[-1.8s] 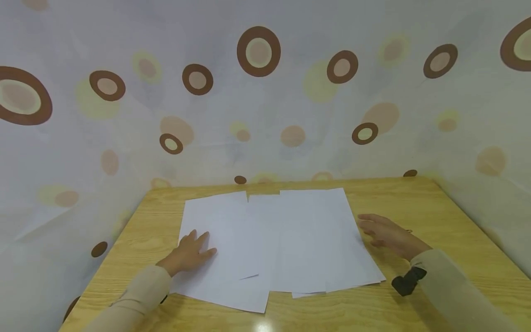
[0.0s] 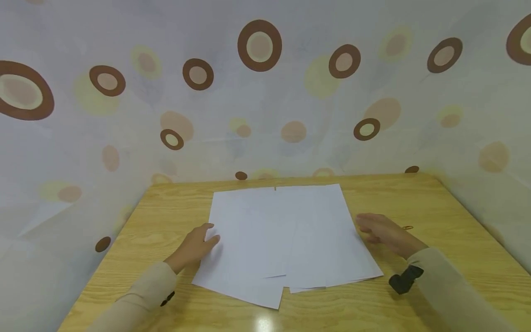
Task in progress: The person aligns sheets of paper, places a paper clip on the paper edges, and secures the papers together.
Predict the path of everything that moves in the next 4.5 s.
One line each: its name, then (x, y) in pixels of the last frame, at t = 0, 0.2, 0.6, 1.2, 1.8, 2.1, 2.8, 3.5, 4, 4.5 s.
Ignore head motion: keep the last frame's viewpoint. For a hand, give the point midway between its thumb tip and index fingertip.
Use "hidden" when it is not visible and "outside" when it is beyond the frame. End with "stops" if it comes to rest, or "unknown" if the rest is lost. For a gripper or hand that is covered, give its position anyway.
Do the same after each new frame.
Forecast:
stack of white paper sheets: (284, 239) (284, 239) (284, 239) (288, 238) (287, 238) (287, 237) (290, 236) (291, 236) stops
left hand: (225, 227) (224, 229) (232, 232) (244, 236) (241, 227) (247, 226) (257, 226) (256, 227) (259, 229) (267, 228)

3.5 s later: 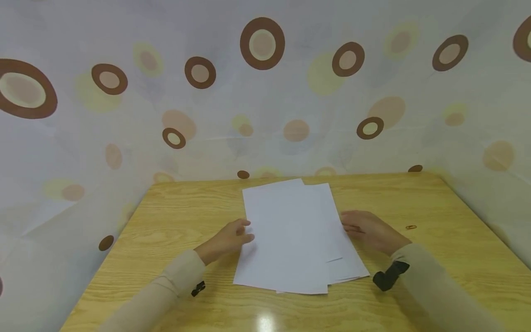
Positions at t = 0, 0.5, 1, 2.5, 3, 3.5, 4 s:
left hand: (259, 226) (262, 228) (269, 228) stops
right hand: (346, 213) (344, 213) (344, 212) (342, 211) (339, 213) (335, 219) (337, 220)

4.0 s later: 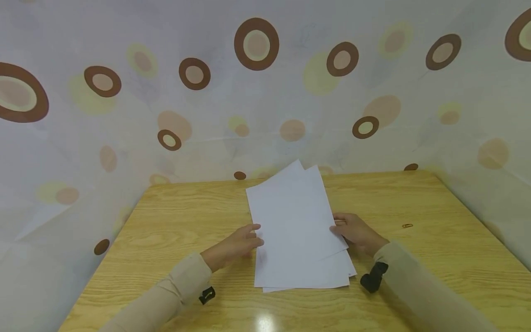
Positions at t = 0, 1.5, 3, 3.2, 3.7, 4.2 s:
stack of white paper sheets: (295, 230) (296, 214) (297, 188) (298, 183) (298, 178) (298, 195)
left hand: (268, 230) (267, 221) (265, 198) (265, 195) (264, 193) (266, 204)
right hand: (334, 219) (335, 209) (339, 185) (340, 183) (342, 181) (337, 193)

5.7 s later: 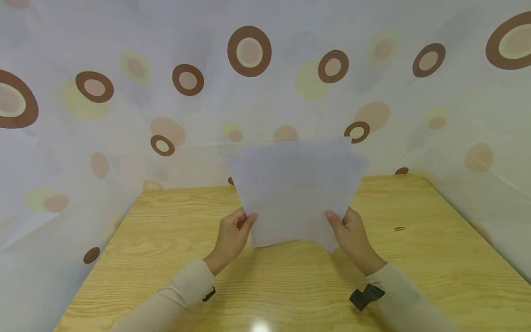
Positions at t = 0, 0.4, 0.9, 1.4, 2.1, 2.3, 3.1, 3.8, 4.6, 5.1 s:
stack of white paper sheets: (294, 196) (296, 192) (296, 200) (297, 202) (297, 207) (297, 207) (294, 200) (294, 201) (293, 196) (294, 195)
left hand: (264, 211) (264, 206) (266, 215) (266, 214) (273, 196) (274, 191) (274, 196) (267, 186) stops
right hand: (328, 208) (330, 203) (326, 208) (325, 209) (334, 192) (328, 189) (321, 195) (329, 181) stops

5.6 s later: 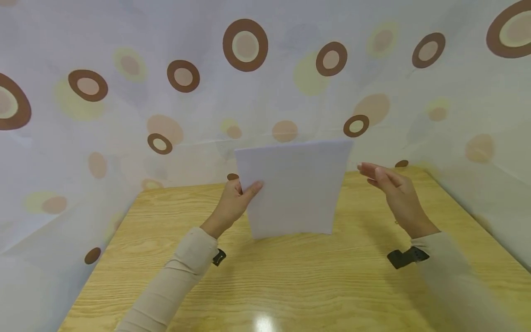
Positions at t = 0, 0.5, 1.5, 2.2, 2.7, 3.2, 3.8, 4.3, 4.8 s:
small red paper clip: (401, 221) (401, 221) hidden hidden (366, 256) hidden hidden (353, 226) (356, 221)
left hand: (270, 182) (270, 182) (270, 184) (271, 185) (270, 182) (265, 170) (266, 170) (266, 171) (258, 167)

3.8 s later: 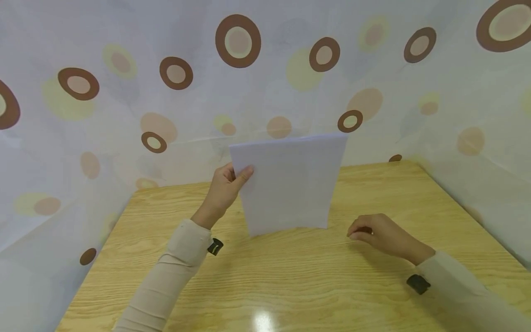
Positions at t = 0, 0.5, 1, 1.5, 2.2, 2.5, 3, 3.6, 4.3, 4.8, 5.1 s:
small red paper clip: hidden (347, 221) (349, 216) (333, 199) (285, 158) (261, 151) (245, 143) (243, 141) (243, 148) stops
left hand: (261, 167) (261, 168) (253, 164) (245, 154) stops
right hand: (353, 234) (353, 217) (353, 207) (340, 193) (292, 155) (270, 147) (252, 139) (251, 138) (253, 141) (256, 143) (258, 146)

